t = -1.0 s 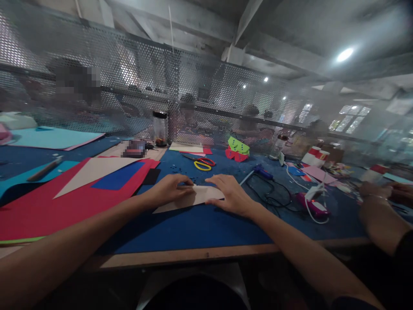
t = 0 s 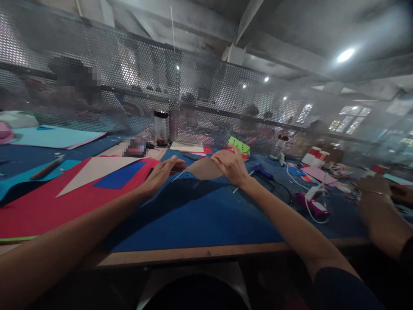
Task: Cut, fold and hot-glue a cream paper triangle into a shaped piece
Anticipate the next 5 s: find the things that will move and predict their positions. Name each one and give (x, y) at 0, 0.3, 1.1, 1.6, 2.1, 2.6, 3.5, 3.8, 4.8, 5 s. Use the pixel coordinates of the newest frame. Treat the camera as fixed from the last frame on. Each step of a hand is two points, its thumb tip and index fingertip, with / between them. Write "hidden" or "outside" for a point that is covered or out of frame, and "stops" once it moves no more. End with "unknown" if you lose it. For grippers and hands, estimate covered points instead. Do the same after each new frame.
cream paper triangle: (203, 170) (206, 159) (197, 202) (201, 204) stops
left hand: (178, 156)/(187, 164) (173, 153)/(181, 160) (197, 188)/(194, 192) (189, 217)/(188, 221) (184, 219)/(182, 226) (181, 218)/(179, 224) (181, 217)/(180, 223) (191, 218)/(190, 225) stops
right hand: (213, 157)/(211, 160) (220, 154)/(217, 156) (209, 212)/(207, 212) (209, 218)/(207, 218) (213, 223)/(215, 221) (219, 222)/(221, 221) (224, 219)/(226, 221) (224, 219)/(227, 221) (223, 220)/(224, 221) (215, 224)/(216, 222)

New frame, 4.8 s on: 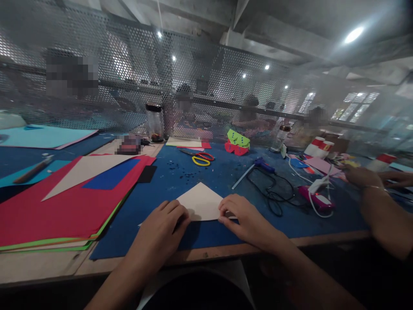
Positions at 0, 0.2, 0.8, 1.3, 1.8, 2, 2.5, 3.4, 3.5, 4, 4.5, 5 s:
left hand: (187, 215)/(186, 223) (186, 215)/(186, 222) (193, 217)/(191, 224) (192, 216)/(189, 224) (191, 215)/(190, 222) (196, 218)/(196, 223) (198, 214)/(198, 221) (199, 213)/(197, 220) stops
right hand: (221, 218)/(222, 219) (213, 222)/(215, 220) (210, 220)/(213, 218) (211, 220)/(215, 218) (220, 217)/(223, 217) (222, 216)/(224, 217) (225, 215)/(227, 217) (234, 214)/(235, 215) (234, 214)/(236, 216) (236, 212)/(238, 215) (237, 212)/(241, 215) (239, 212)/(241, 214)

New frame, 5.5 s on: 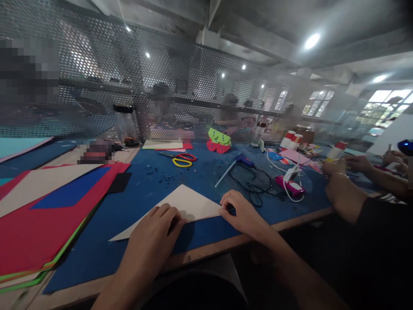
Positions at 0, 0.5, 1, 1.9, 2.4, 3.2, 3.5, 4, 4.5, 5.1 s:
right hand: (223, 210)/(225, 211) (224, 209)/(226, 212) (225, 209)/(227, 211) (227, 210)/(226, 209) (235, 211)/(225, 209) (197, 218)/(201, 217) (197, 217)/(203, 217) stops

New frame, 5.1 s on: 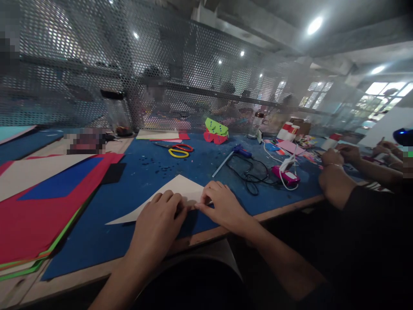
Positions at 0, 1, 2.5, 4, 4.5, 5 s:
right hand: (194, 206)/(203, 205) (206, 203)/(213, 203) (219, 199)/(225, 202) (224, 198)/(230, 200) (230, 196)/(228, 195) (218, 193)/(215, 194)

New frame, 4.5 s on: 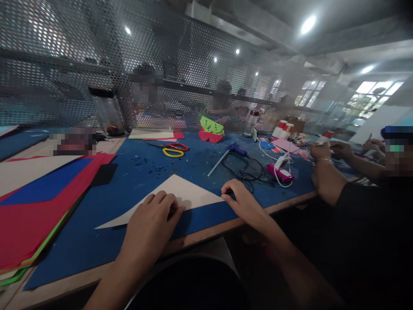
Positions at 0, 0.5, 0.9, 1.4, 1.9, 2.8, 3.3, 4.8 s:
left hand: (180, 206)/(175, 212) (178, 205)/(174, 210) (177, 206)/(176, 211) (168, 209)/(165, 215) (160, 211)/(157, 217) (140, 215)/(137, 221) (133, 218)/(130, 224) unknown
right hand: (225, 195)/(224, 194) (212, 192)/(210, 193) (188, 207)/(192, 206) (187, 208)/(193, 207) (188, 208)/(192, 207) stops

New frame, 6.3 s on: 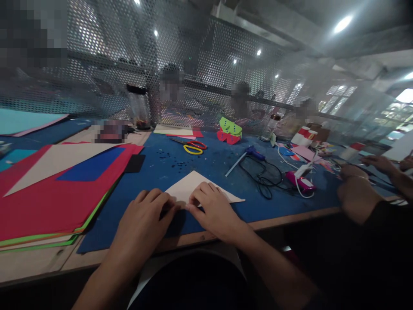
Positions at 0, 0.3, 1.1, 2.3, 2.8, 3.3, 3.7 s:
right hand: (186, 207)/(191, 205) (185, 205)/(192, 205) (189, 204)/(194, 205) (203, 203)/(204, 205) (210, 203)/(213, 204) (213, 202)/(216, 204) (219, 202)/(222, 203)

